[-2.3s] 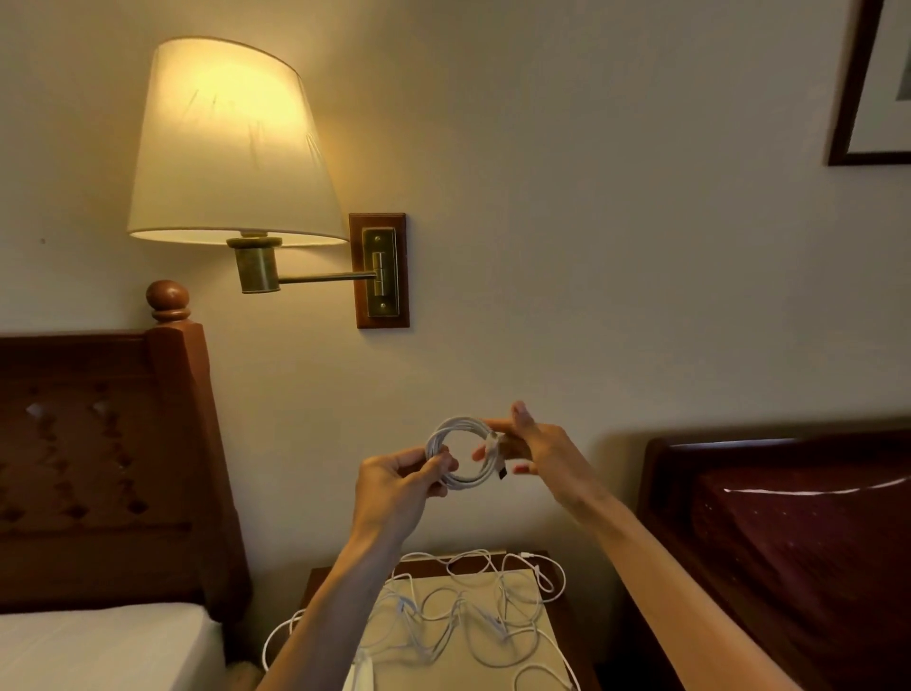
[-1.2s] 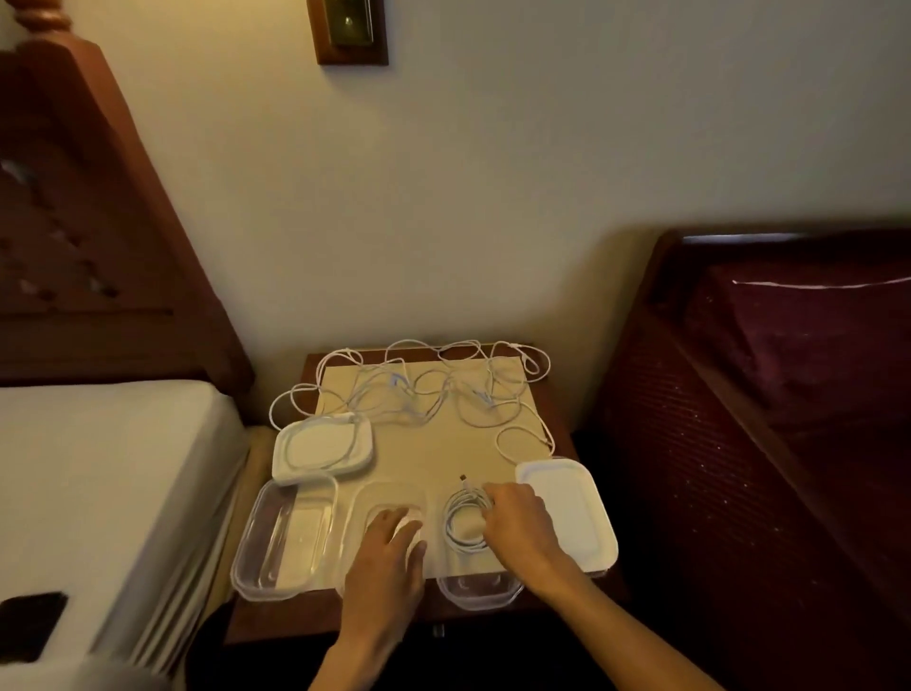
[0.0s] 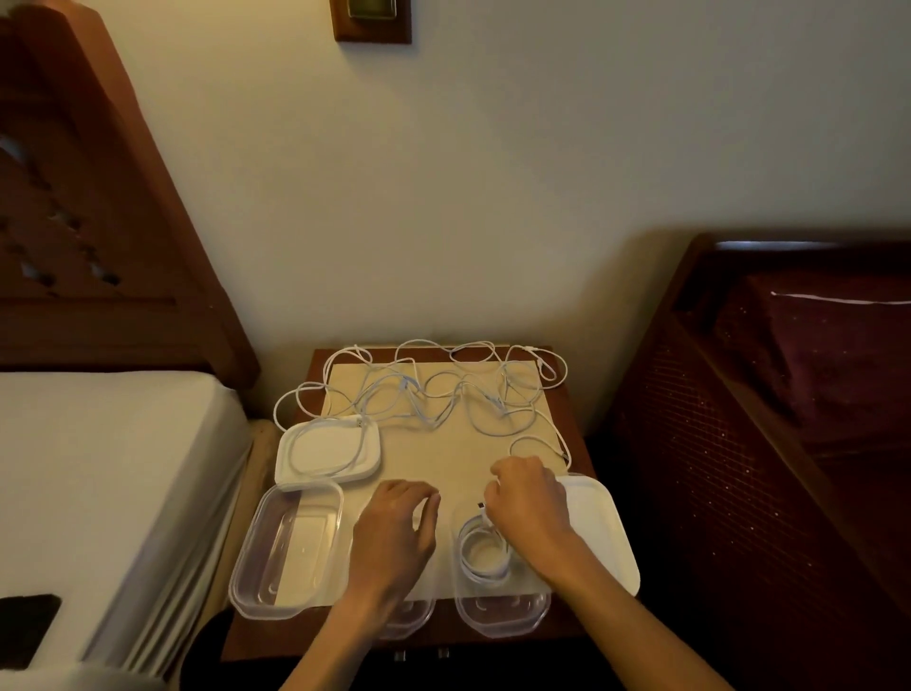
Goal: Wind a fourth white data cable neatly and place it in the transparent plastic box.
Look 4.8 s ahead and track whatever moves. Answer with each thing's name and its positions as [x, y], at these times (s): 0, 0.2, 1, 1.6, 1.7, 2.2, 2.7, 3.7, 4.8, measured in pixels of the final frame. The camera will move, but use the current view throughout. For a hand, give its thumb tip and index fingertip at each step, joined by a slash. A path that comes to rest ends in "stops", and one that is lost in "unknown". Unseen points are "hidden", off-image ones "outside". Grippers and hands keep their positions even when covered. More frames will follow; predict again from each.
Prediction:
white data cable: [455, 380] [455, 380] [477, 296] [436, 219] [440, 259] [470, 385] [469, 370] [446, 375] [421, 182]
left hand: [434, 498]/[437, 499] [440, 406]/[445, 405] [461, 276]/[472, 275] [406, 230]/[422, 233] [401, 262]/[424, 262] [424, 386]/[437, 387] [421, 319]/[424, 323] [422, 395]/[432, 391] [400, 178]/[411, 180]
right hand: [496, 476]/[496, 477] [498, 402]/[494, 413] [500, 320]/[499, 326] [512, 192]/[500, 199] [509, 245]/[501, 250] [561, 406]/[564, 405] [525, 351]/[525, 333] [502, 352]/[492, 334] [440, 320]/[437, 309]

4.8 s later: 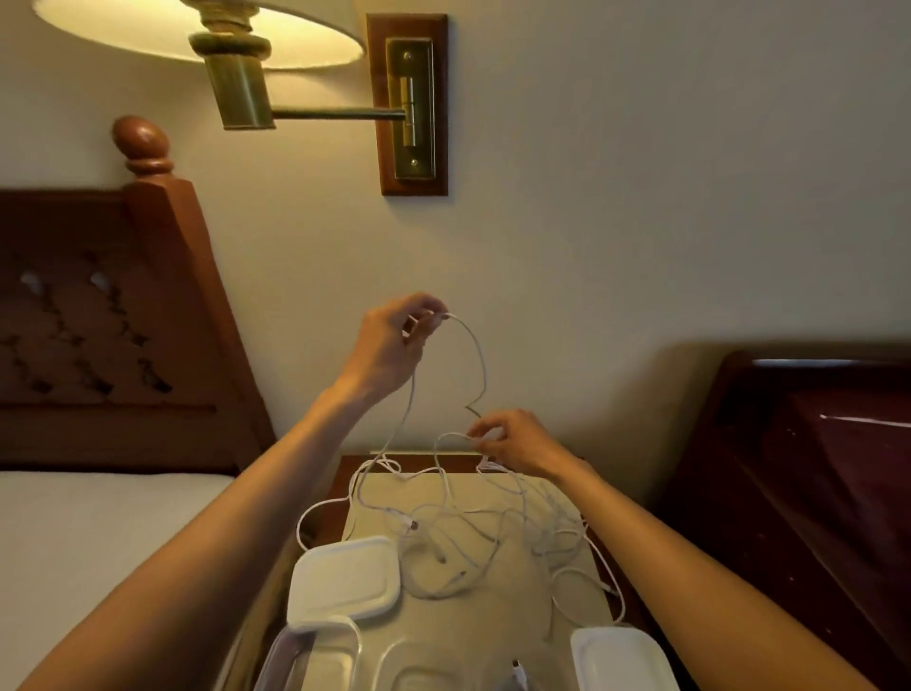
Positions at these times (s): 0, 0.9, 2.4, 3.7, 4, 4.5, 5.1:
white data cable: [455, 325] [518, 232] [446, 288] [598, 361] [660, 379] [692, 344] [710, 283]
left hand: [435, 318]/[446, 320] [373, 363]/[398, 339] [341, 252]/[355, 256] [534, 422]/[496, 444] [654, 367]/[635, 395] [612, 240]/[597, 276] [595, 391]/[532, 421]
right hand: [470, 443]/[467, 430] [524, 234]/[539, 247] [613, 346]/[616, 386] [679, 242]/[669, 268] [594, 292]/[560, 328] [651, 271]/[633, 309] [686, 210]/[666, 244]

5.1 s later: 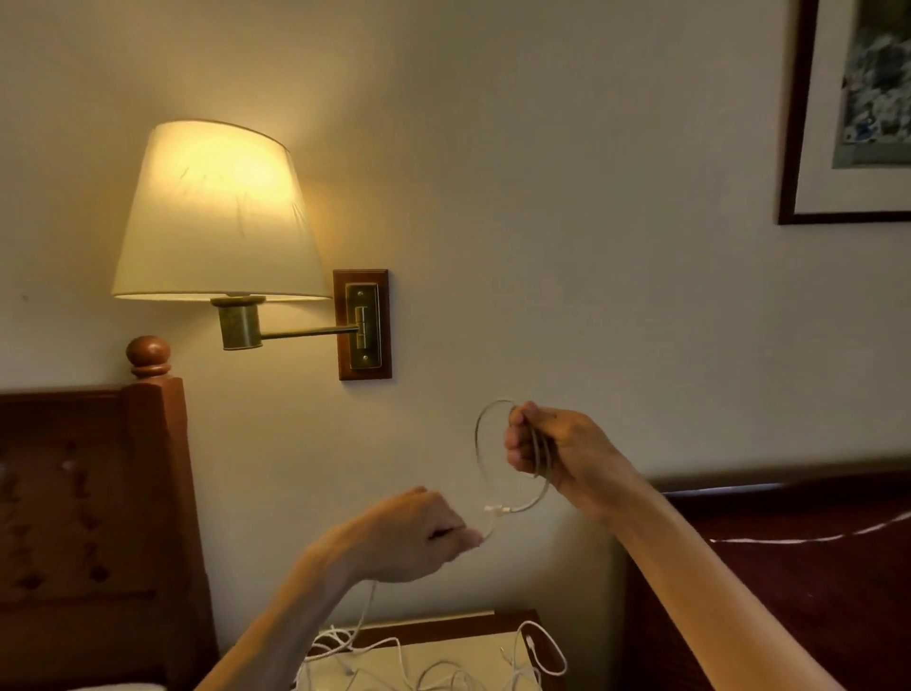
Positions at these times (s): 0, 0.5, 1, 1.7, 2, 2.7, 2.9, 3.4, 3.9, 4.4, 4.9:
white data cable: [510, 459] [484, 481] [500, 446] [499, 473] [484, 477] [521, 453] [497, 468] [529, 421] [496, 454] [475, 482] [512, 446]
left hand: [484, 530]/[442, 559] [473, 425]/[463, 456] [419, 441]/[412, 476] [501, 467]/[486, 493] [473, 426]/[465, 448] [499, 500]/[462, 532] [490, 457]/[474, 488] [428, 433]/[415, 470] [498, 498]/[461, 535] [436, 454]/[420, 486] [401, 500]/[395, 518]
right hand: [523, 405]/[511, 427] [484, 434]/[463, 477] [523, 398]/[526, 414] [480, 418]/[473, 460] [492, 427]/[482, 467] [507, 395]/[495, 428] [483, 422]/[478, 464] [551, 368]/[557, 388] [484, 414]/[480, 447] [486, 431]/[479, 469] [531, 404]/[528, 420]

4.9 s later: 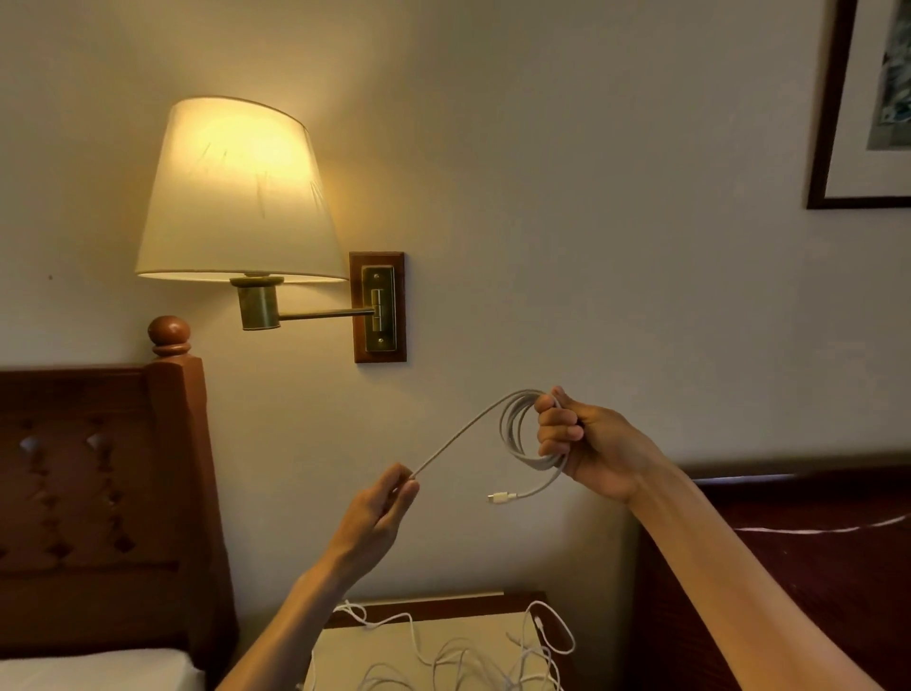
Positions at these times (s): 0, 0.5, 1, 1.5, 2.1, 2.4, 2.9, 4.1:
white data cable: [530, 429] [486, 467] [481, 492] [471, 475] [476, 459] [480, 459] [482, 451] [450, 452]
left hand: [417, 480]/[411, 498] [526, 505]/[509, 539] [436, 450]/[454, 443] [448, 465]/[464, 461] [462, 460]/[441, 452] [460, 460]/[449, 463] [448, 472]/[435, 484] [425, 418]/[440, 462]
right hand: [550, 388]/[547, 403] [481, 438]/[474, 475] [474, 441]/[483, 486] [476, 422]/[484, 457] [494, 407]/[480, 445] [498, 411]/[480, 446] [491, 395]/[487, 433] [499, 444]/[485, 443]

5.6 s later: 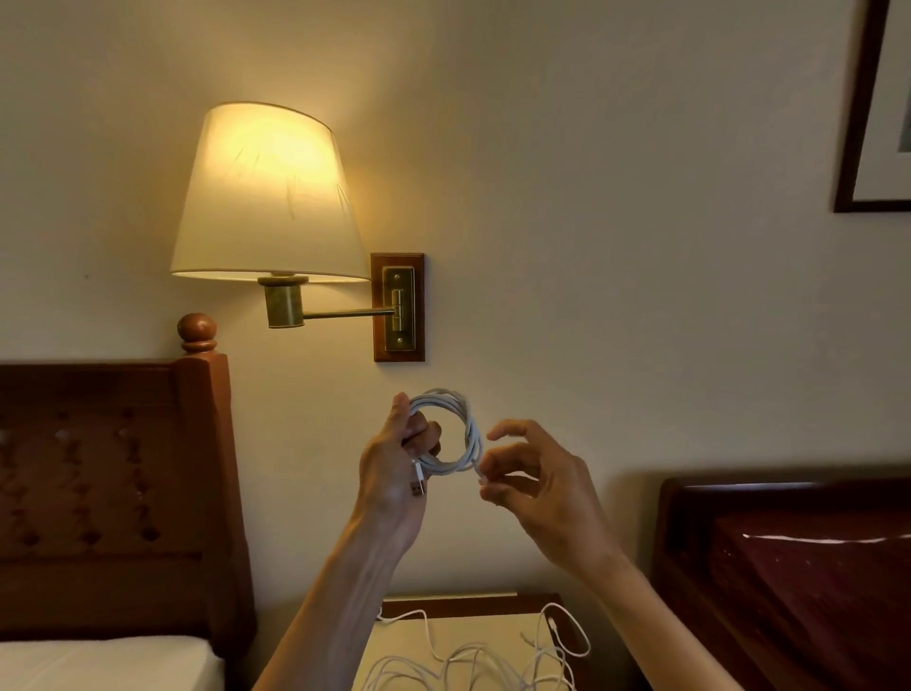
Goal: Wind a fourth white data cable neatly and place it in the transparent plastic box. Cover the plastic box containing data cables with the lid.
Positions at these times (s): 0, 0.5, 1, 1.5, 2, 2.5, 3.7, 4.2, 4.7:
white data cable: [443, 432] [464, 481] [483, 598] outside outside outside hidden hidden outside
left hand: [407, 400]/[425, 430] [428, 449]/[450, 483] [482, 611]/[485, 592] outside outside outside outside outside [307, 686]/[309, 688]
right hand: [484, 485]/[487, 442] [491, 492]/[480, 480] [514, 592]/[503, 576] outside outside outside outside outside outside

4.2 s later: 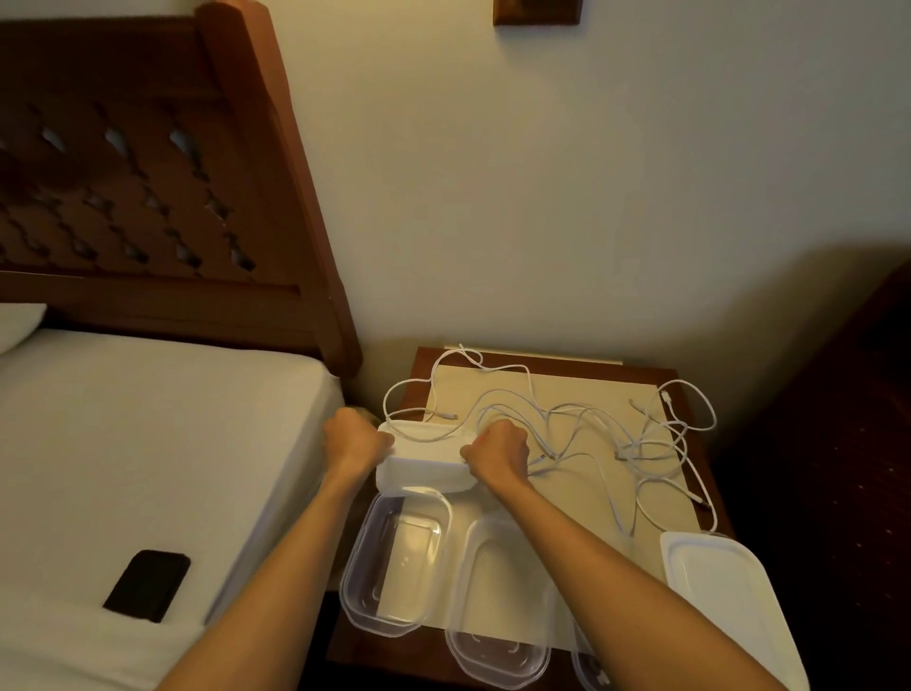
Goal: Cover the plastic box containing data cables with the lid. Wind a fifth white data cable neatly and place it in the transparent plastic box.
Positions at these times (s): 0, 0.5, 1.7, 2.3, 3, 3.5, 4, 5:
white plastic lid: [426, 449] [489, 465] [658, 649] [660, 637] [715, 627] [740, 660] [719, 580] [719, 580]
transparent plastic box: [592, 648] [592, 648] [592, 648] [592, 648] [620, 613] [624, 621] [614, 607] hidden
white data cable: [639, 443] [639, 443] [639, 443] [639, 443] [639, 443] [639, 443] [636, 437] [706, 245]
left hand: [391, 440]/[383, 445] [425, 425]/[428, 428] [574, 581]/[589, 526] [578, 597]/[572, 553] [665, 599]/[657, 541] [649, 567]/[641, 537] [569, 453]/[590, 422] [585, 281]/[629, 208]
right hand: [463, 447]/[474, 449] [537, 469]/[546, 470] [659, 647]/[639, 593] [640, 633]/[636, 574] [710, 599]/[694, 546] [703, 558]/[688, 517] [651, 421]/[640, 417] [772, 111]/[736, 162]

